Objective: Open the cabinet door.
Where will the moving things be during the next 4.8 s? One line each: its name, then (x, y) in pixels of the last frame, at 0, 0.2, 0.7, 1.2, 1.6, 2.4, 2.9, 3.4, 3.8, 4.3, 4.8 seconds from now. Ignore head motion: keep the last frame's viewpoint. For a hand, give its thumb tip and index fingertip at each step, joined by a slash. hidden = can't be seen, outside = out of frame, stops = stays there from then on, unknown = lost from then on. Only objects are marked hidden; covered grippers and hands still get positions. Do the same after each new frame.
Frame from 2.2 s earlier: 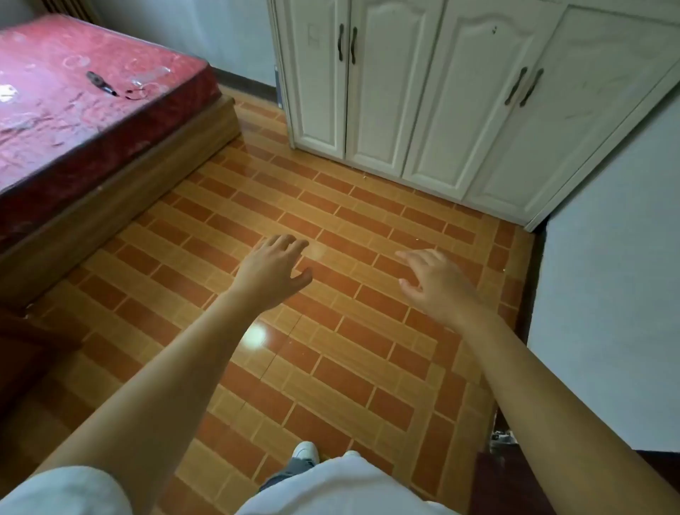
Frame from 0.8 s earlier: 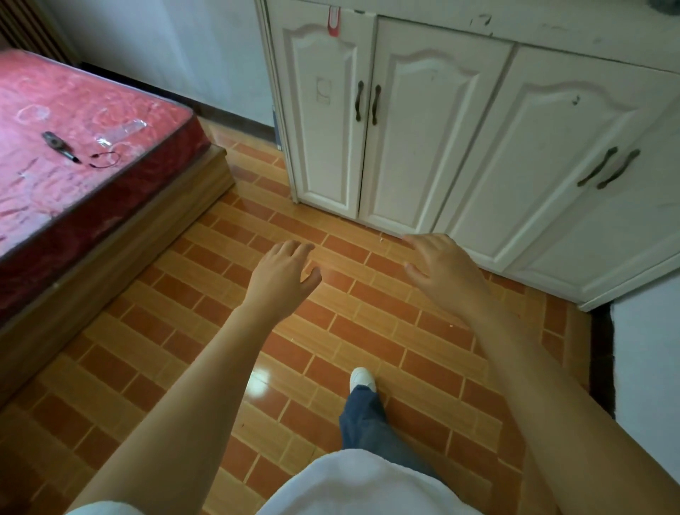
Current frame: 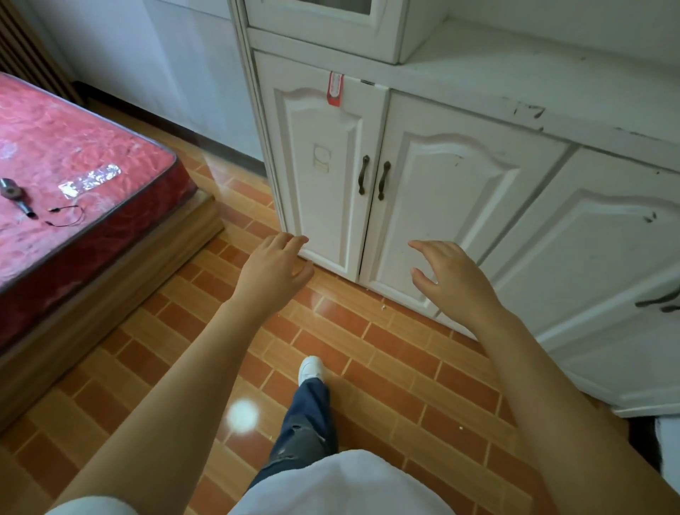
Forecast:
white glass-paned cabinet door: (329, 21) (329, 21) (329, 21) (329, 21) (329, 21) outside outside outside outside outside outside
left hand: (311, 260)/(307, 234) (312, 201)/(308, 181) (318, 139)/(315, 125) (342, 82)/(338, 65) outside outside outside outside outside outside outside
right hand: (413, 265)/(409, 238) (390, 209)/(388, 188) (379, 144)/(380, 127) (404, 78)/(404, 56) outside outside outside outside outside outside outside

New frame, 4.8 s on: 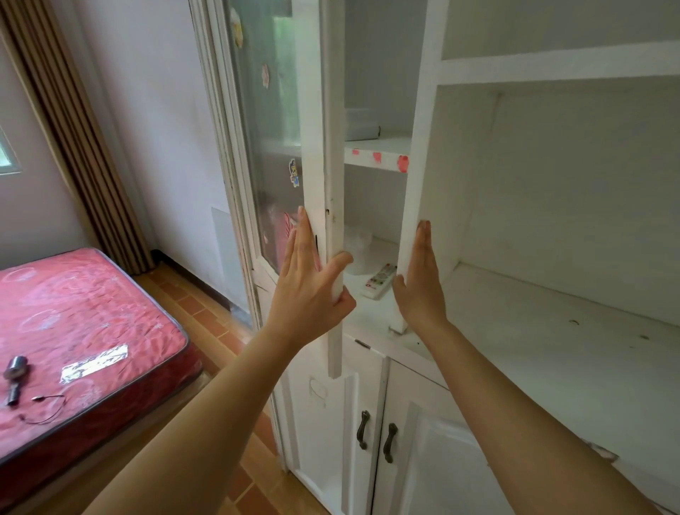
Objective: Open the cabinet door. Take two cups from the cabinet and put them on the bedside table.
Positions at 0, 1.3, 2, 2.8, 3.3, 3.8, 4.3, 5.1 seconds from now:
white glass-paned cabinet door: (285, 149) (177, 161) (138, 164) (131, 151) (128, 154) (144, 196) stops
left hand: (347, 283)/(347, 254) (182, 308)/(186, 260) (96, 303)/(79, 257) (40, 304)/outside (35, 303)/outside (161, 321)/(158, 280) (249, 329)/(252, 292) (294, 270)/(288, 247)
right hand: (402, 269)/(428, 218) (370, 289)/(392, 248) (175, 368)/(168, 311) (128, 344)/(104, 296) (118, 339)/(99, 293) (230, 324)/(235, 282) (332, 359)/(345, 313) (336, 282)/(355, 263)

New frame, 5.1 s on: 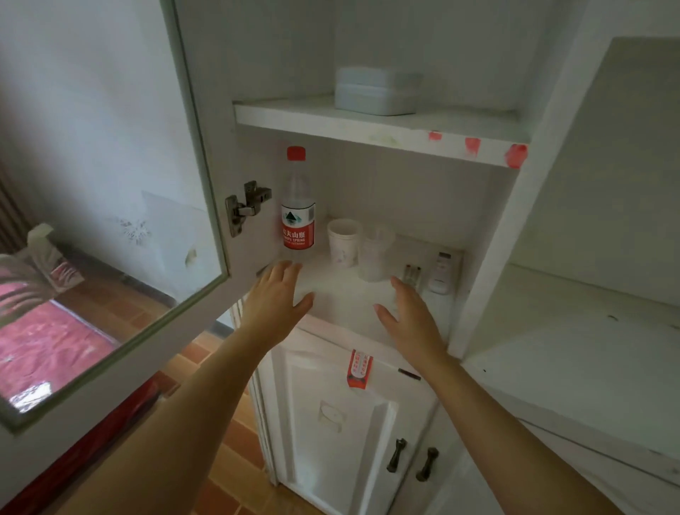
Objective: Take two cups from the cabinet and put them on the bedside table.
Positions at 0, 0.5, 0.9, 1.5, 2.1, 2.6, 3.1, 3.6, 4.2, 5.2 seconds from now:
white paper cup stack: (344, 241) (344, 241) (344, 240) (339, 239) (298, 278) (232, 447) outside hidden hidden hidden
clear plastic cup stack: (375, 253) (375, 253) (377, 252) (384, 253) (371, 284) (363, 429) outside hidden hidden hidden
left hand: (314, 290)/(298, 258) (341, 257)/(328, 235) (348, 253)/(331, 237) (345, 253)/(328, 231) (309, 294)/(281, 274) (253, 464)/(207, 422) outside unknown
right hand: (374, 303)/(390, 273) (365, 265)/(398, 244) (366, 261)/(394, 239) (371, 261)/(391, 245) (357, 299)/(376, 275) (349, 453)/(375, 392) outside unknown

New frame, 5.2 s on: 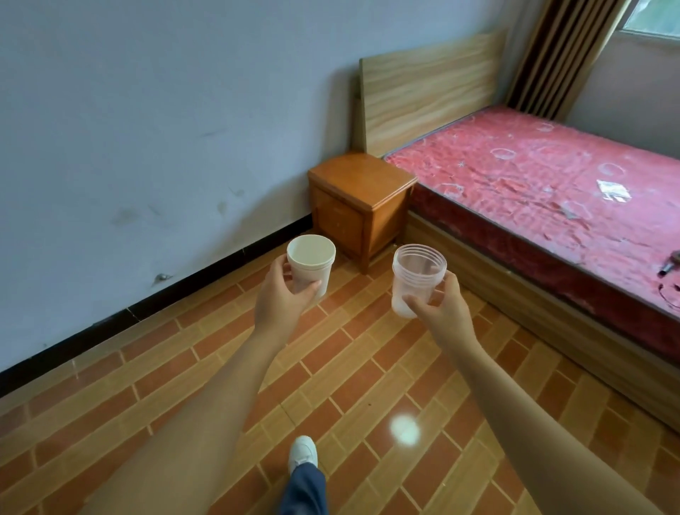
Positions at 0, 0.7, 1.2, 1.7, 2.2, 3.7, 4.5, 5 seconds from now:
white paper cup stack: (311, 264) (299, 157) (340, 117) (356, 96) (358, 83) (342, 134) (337, 151) (337, 151)
clear plastic cup stack: (416, 280) (367, 165) (395, 122) (399, 103) (393, 86) (358, 131) (348, 145) (349, 145)
left hand: (317, 279)/(292, 254) (305, 169)/(290, 157) (344, 126)/(331, 118) (359, 104)/(348, 98) (362, 90)/(351, 87) (348, 139)/(335, 139) (343, 157)/(331, 154) (336, 157)/(322, 154)
right hand: (404, 292)/(426, 267) (362, 175)/(380, 163) (389, 130)/(403, 122) (394, 110)/(405, 105) (389, 93)/(398, 90) (358, 137)/(359, 133) (347, 153)/(349, 146) (354, 149)/(355, 140)

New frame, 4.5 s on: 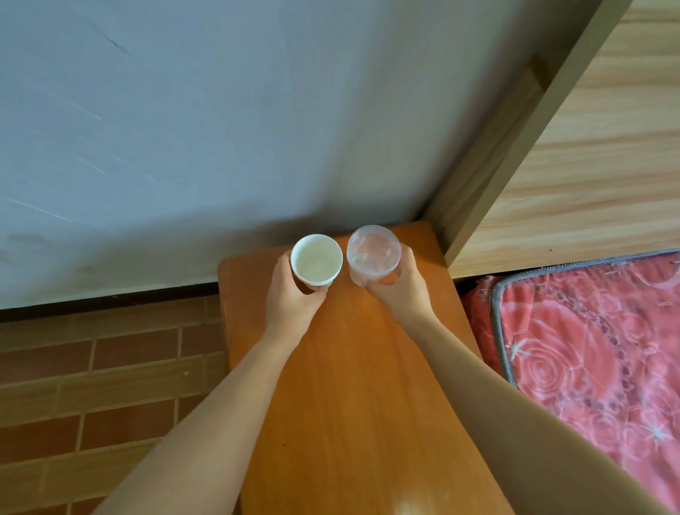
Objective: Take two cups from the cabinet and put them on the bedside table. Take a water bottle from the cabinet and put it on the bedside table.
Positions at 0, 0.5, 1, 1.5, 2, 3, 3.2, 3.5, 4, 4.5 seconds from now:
left hand: (334, 283)/(304, 250) (294, 288)/(259, 248) outside unknown
right hand: (356, 275)/(387, 242) (384, 283)/(420, 237) (244, 7)/outside unknown

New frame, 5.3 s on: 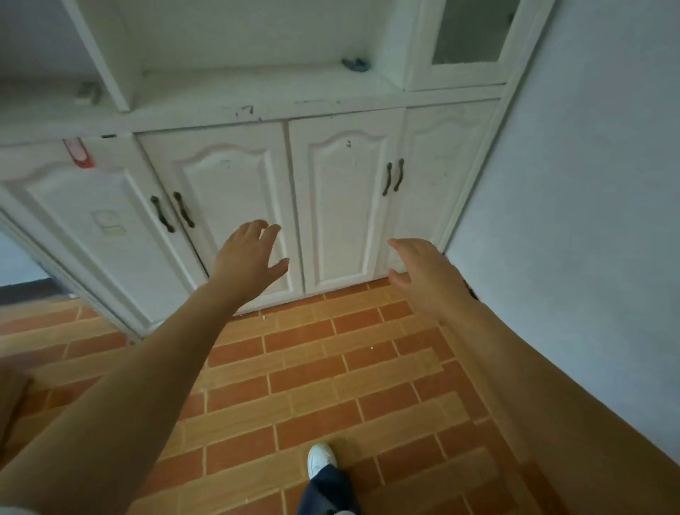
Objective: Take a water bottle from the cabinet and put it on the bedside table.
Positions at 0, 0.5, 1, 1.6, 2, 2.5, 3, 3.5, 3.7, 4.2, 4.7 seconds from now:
left hand: (288, 257)/(276, 222) (196, 204)/(172, 178) (119, 181)/(72, 156) (79, 151)/(28, 131) outside outside outside outside outside outside outside
right hand: (389, 267)/(389, 236) (284, 193)/(278, 168) (214, 154)/(198, 130) (156, 119)/(137, 97) (72, 98)/(61, 78) (24, 89)/(18, 73) (16, 105)/(7, 90) (22, 109)/(12, 100) (23, 110)/(15, 104) (24, 111)/(17, 105) (33, 104)/(27, 104)

